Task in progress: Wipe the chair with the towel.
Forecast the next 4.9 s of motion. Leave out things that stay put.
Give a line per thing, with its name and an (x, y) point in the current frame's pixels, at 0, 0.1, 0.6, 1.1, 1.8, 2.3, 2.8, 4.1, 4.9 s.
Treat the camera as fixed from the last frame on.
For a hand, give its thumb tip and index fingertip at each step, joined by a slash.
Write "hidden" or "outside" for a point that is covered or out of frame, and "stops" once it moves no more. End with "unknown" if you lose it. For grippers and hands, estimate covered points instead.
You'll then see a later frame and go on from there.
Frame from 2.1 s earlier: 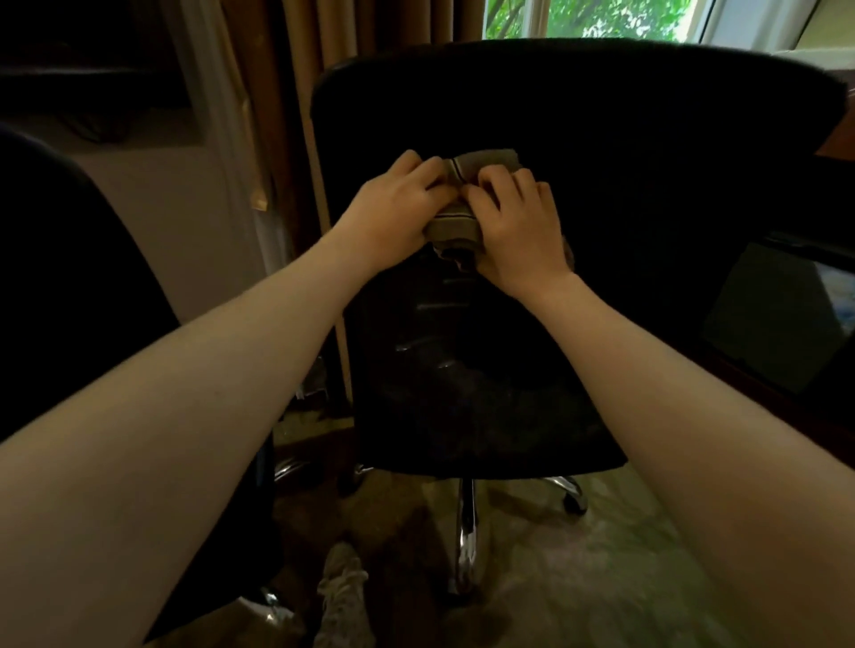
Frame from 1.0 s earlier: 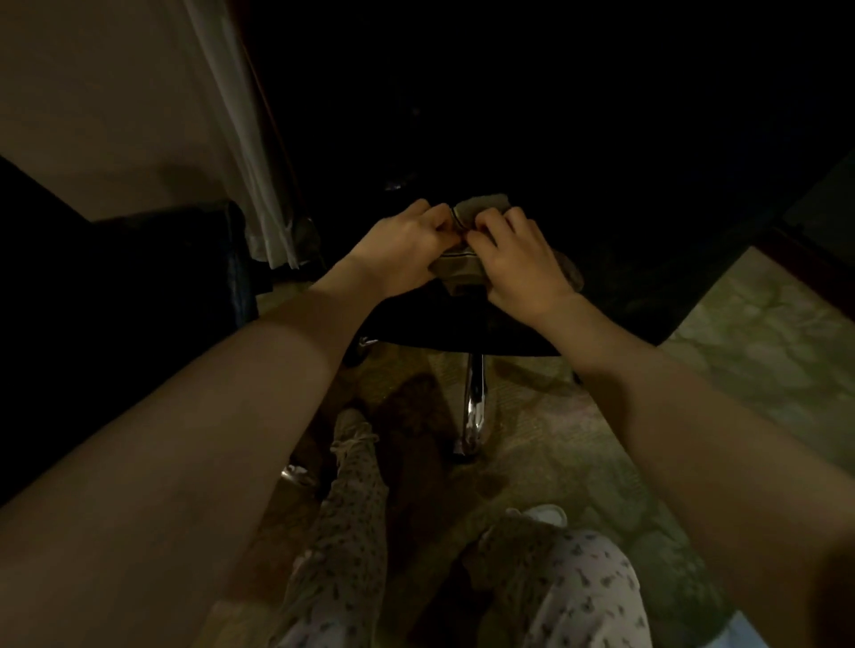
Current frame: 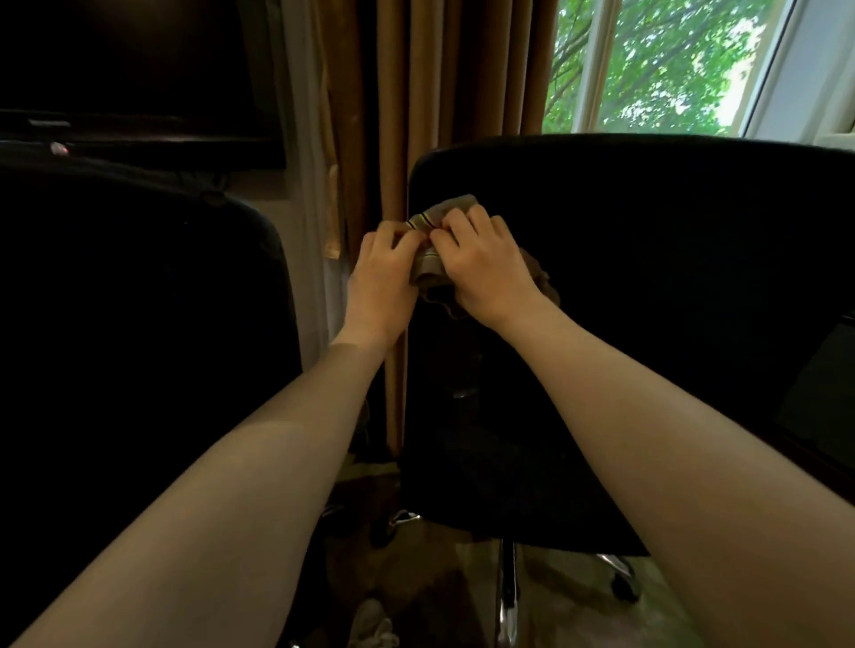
grey and purple striped towel: (444, 243) (434, 255) (461, 339) (475, 431) (419, 329) (452, 439) (497, 493) (514, 536) (552, 581)
left hand: (408, 266)/(419, 235) (404, 278)/(417, 243) (431, 367)/(435, 340) (444, 454)/(454, 430) (395, 347)/(398, 320) (424, 469)/(427, 444) (484, 510)/(487, 478) (490, 531)/(498, 512) (566, 548)/(540, 558)
right hand: (463, 285)/(449, 254) (456, 295)/(442, 261) (461, 359)/(450, 334) (489, 466)/(469, 430) (437, 353)/(427, 325) (470, 474)/(449, 444) (530, 538)/(505, 491) (530, 552)/(522, 513) (567, 547)/(534, 546)

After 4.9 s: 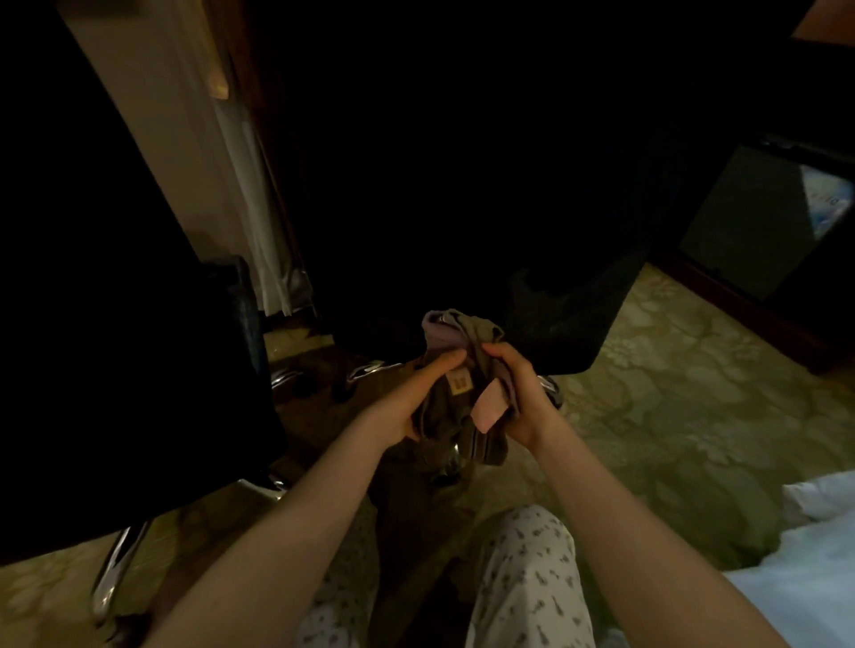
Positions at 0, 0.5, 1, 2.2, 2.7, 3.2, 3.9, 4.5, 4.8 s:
grey and purple striped towel: (466, 378) (453, 378) (441, 374) (422, 382) (423, 357) (380, 318) (348, 284) (381, 345) (431, 278)
left hand: (474, 347)/(461, 367) (451, 347)/(452, 366) (407, 352)/(418, 362) (344, 377)/(364, 385) (397, 352)/(410, 342) (363, 299)/(374, 320) (330, 306)/(338, 299) (378, 354)/(389, 350) (422, 289)/(409, 278)
right hand: (480, 351)/(450, 353) (474, 348)/(444, 353) (462, 342)/(437, 353) (462, 351)/(446, 343) (449, 341)/(436, 333) (382, 315)/(384, 319) (370, 322)/(359, 308) (401, 376)/(389, 368) (449, 303)/(433, 299)

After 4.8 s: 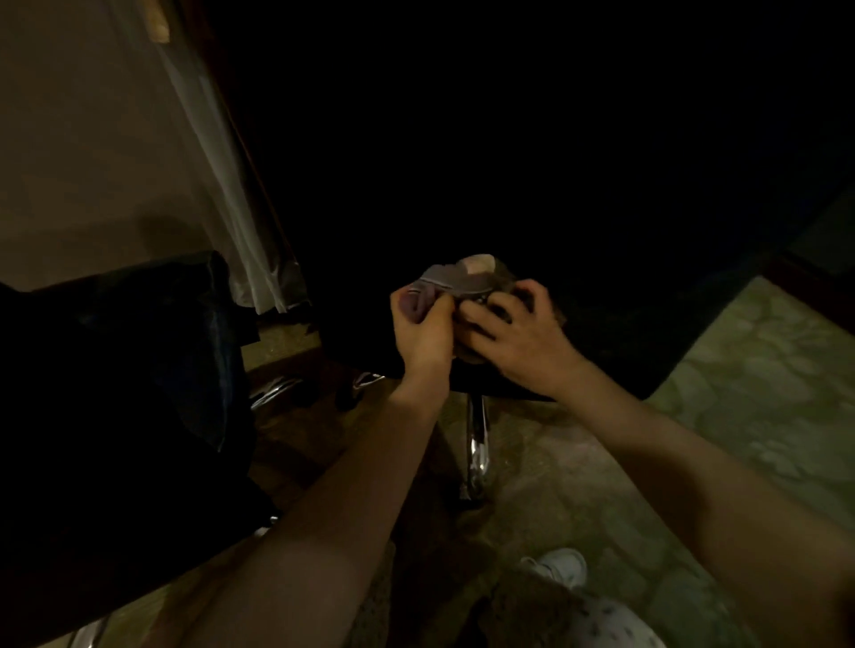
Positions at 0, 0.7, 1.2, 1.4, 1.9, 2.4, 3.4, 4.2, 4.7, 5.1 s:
grey and purple striped towel: (461, 290) (457, 389) (621, 250) (617, 258) (525, 378) (651, 328) (604, 392) (711, 358) (593, 379) (624, 255)
left hand: (449, 306)/(430, 290) (448, 403)/(443, 397) (595, 278)/(585, 250) (592, 275)/(560, 248) (510, 390)/(502, 377) (639, 346)/(618, 323) (593, 404)/(589, 392) (713, 352)/(700, 329) (586, 376)/(571, 363) (611, 267)/(588, 251)
right hand: (487, 326)/(464, 317) (478, 422)/(455, 407) (614, 299)/(605, 282) (608, 290)/(598, 282) (539, 410)/(519, 385) (657, 383)/(651, 356) (598, 445)/(592, 411) (644, 396)/(678, 369) (576, 436)/(574, 389) (605, 303)/(606, 269)

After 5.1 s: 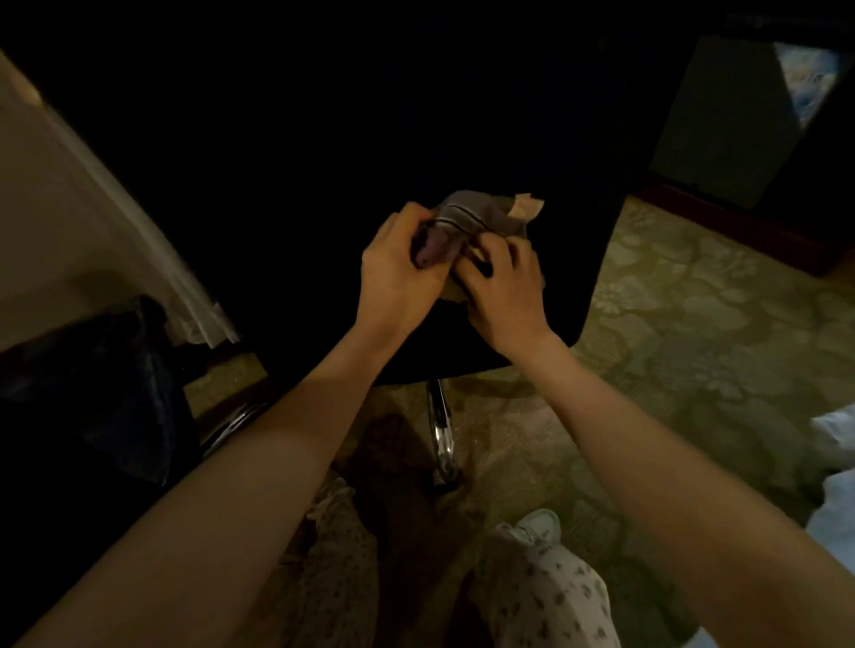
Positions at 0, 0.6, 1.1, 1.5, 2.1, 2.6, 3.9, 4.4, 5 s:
grey and purple striped towel: (468, 230) (411, 386) (272, 362) (292, 377) (364, 360) (427, 413) (556, 349) (506, 379) (563, 298)
left hand: (452, 243)/(435, 232) (406, 400)/(395, 404) (247, 393)/(237, 391) (272, 402)/(268, 390) (342, 391)/(341, 380) (414, 417)/(416, 413) (540, 347)/(534, 345) (492, 368)/(488, 374) (557, 286)/(538, 279)
right hand: (470, 275)/(460, 245) (438, 420)/(411, 401) (270, 387)/(275, 392) (297, 385)/(304, 389) (371, 381)/(369, 379) (462, 431)/(431, 414) (529, 382)/(535, 364) (505, 400)/(500, 386) (556, 342)/(551, 271)

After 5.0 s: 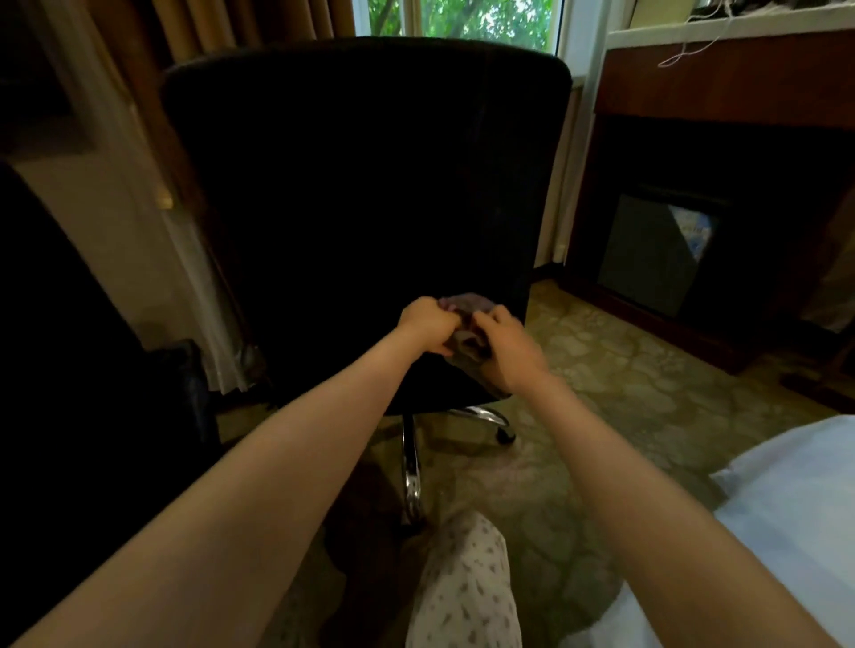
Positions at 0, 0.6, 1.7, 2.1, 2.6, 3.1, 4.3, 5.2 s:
grey and purple striped towel: (469, 331) (501, 271) (435, 18) (437, 27) (429, 47) (412, 54) (421, 85) (248, 68)
black swivel office chair: (381, 234) (381, 234) (381, 234) (411, 233) (409, 240) (423, 249) (426, 273) (392, 270)
left hand: (461, 321)/(456, 320) (493, 252)/(494, 248) (420, 2)/(419, 45) (416, 10)/(407, 47) (409, 25)/(398, 55) (394, 45)/(399, 53) (365, 45)/(323, 39) (388, 41)/(379, 67)
right hand: (466, 356)/(466, 319) (500, 303)/(500, 259) (462, 22)/(439, 6) (466, 32)/(444, 15) (449, 63)/(440, 45) (438, 77)/(441, 55) (440, 75)/(416, 47) (256, 55)/(222, 61)

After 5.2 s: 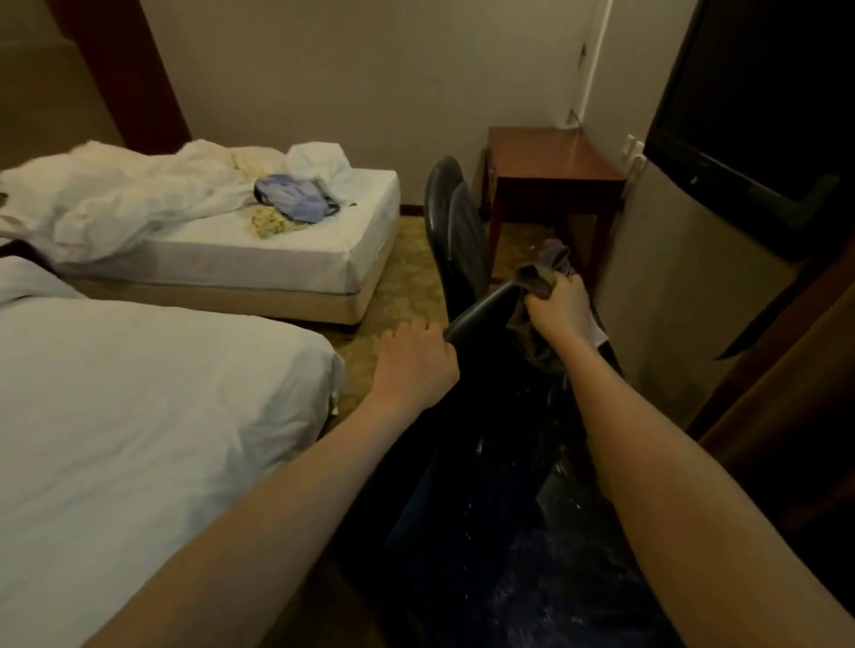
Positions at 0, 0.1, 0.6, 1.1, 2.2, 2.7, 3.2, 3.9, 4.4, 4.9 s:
grey and purple striped towel: (542, 294) (535, 294) (486, 368) (451, 485) (403, 598) (428, 525) (506, 395) (530, 344) (542, 332) (538, 342)
black swivel office chair: (488, 488) (484, 476) (469, 491) (473, 533) (516, 568) (504, 586) (496, 518) (481, 489) (486, 485) (490, 489)
left hand: (441, 336)/(433, 339) (439, 333)/(434, 336) (441, 331)/(435, 334) (440, 342)/(441, 316) (391, 449)/(390, 417) (384, 451)/(396, 420) (491, 346)/(486, 291) (505, 327)/(498, 271) (495, 322)/(496, 274) (497, 317)/(497, 274)
right hand: (533, 290)/(539, 279) (524, 292)/(523, 280) (462, 380)/(471, 366) (436, 481)/(441, 480) (373, 602)/(375, 566) (424, 486)/(430, 476) (490, 388)/(490, 397) (511, 354)/(508, 347) (538, 328)/(532, 321) (521, 346)/(514, 334)

